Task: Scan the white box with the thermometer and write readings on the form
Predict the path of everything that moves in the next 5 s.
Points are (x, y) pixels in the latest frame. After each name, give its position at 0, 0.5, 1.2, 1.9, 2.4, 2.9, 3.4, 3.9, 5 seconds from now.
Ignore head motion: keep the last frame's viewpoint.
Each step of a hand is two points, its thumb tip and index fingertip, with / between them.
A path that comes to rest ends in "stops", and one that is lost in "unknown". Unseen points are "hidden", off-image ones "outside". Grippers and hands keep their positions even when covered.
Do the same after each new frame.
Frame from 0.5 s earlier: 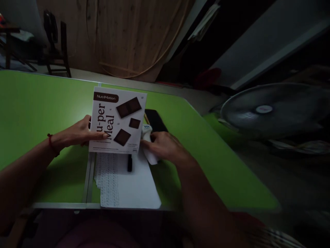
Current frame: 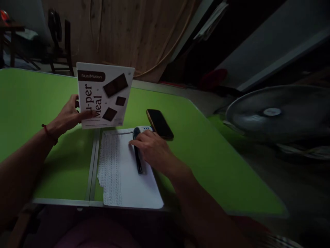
black pen: (138, 156) (127, 156) (150, 147) (146, 144) (146, 144) (146, 144) (148, 144) stops
right hand: (140, 142)/(130, 145) (134, 141)/(129, 146) (128, 142)/(130, 141) (128, 139)/(129, 144) (128, 140)/(129, 144) stops

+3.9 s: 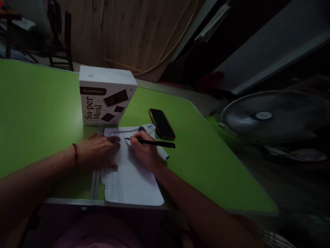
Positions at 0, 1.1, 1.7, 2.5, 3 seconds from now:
white Su-per Meal box: (106, 96) (106, 96) (106, 96) (112, 97) (114, 98)
black pen: (151, 143) (151, 143) (152, 143) (140, 153) (142, 157)
right hand: (132, 138)/(133, 142) (133, 138)/(134, 142) (133, 138)/(134, 142) (140, 140)/(130, 139) (146, 142)/(155, 137)

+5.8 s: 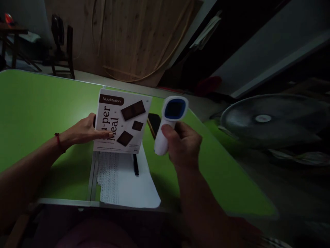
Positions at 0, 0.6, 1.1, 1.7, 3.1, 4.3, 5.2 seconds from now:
white Su-per Meal box: (122, 121) (114, 109) (101, 102) stops
white and blue infrared thermometer: (170, 121) (144, 140) (142, 135) stops
black pen: (136, 163) (136, 163) (135, 152) (147, 149) (143, 149) (146, 149) (148, 149)
left hand: (113, 137)/(110, 124) (105, 123)/(99, 112) (95, 112)/(77, 93) (117, 172)/(115, 155) stops
right hand: (158, 125)/(156, 127) (137, 138)/(145, 141) (132, 141)/(124, 137) (129, 144)/(127, 142) (128, 145)/(130, 148) (130, 144)/(131, 147) (131, 144)/(132, 147)

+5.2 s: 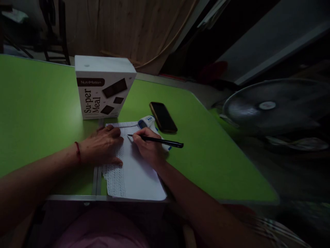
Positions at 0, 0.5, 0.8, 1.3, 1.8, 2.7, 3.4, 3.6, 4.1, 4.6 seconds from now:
white Su-per Meal box: (104, 88) (104, 88) (104, 88) (104, 88) (109, 96) (118, 108) stops
white and blue infrared thermometer: (150, 126) (150, 126) (150, 126) (150, 126) (148, 128) (148, 110) (144, 111) (144, 111) (141, 111) (143, 116)
black pen: (156, 141) (155, 140) (155, 141) (149, 150) (124, 155) stops
right hand: (134, 135)/(135, 138) (134, 135)/(135, 139) (135, 135)/(136, 138) (137, 136)/(130, 136) (142, 134)/(151, 127) (144, 110)/(139, 119) (141, 112)/(133, 117) (141, 112)/(133, 116) (135, 113)/(132, 122) (140, 120)/(133, 124)

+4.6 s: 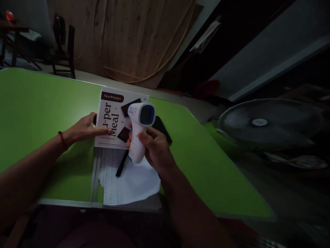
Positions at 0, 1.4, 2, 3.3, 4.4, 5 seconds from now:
white Su-per Meal box: (120, 118) (105, 102) (107, 102) stops
white and blue infrared thermometer: (140, 128) (146, 137) stops
black pen: (122, 163) (141, 138) (155, 146) (151, 148) stops
left hand: (113, 132)/(109, 122) (102, 116)/(88, 91) (118, 168)/(117, 153) stops
right hand: (137, 132)/(131, 135) (132, 142)/(131, 143) (134, 145)/(135, 146) (133, 145)/(133, 148) stops

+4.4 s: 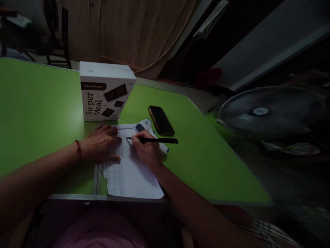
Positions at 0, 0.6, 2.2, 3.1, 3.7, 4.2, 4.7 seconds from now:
white Su-per Meal box: (106, 92) (106, 92) hidden (120, 111) stops
white and blue infrared thermometer: (148, 130) (148, 130) (146, 130) (164, 117) (147, 116) (146, 117) (158, 117)
black pen: (153, 140) (154, 139) (138, 159) stops
right hand: (133, 137)/(134, 140) (135, 137)/(135, 140) (144, 136)/(141, 128) (159, 118)/(147, 120) (142, 114)/(138, 123) (139, 116)/(137, 125) (149, 118)/(146, 123)

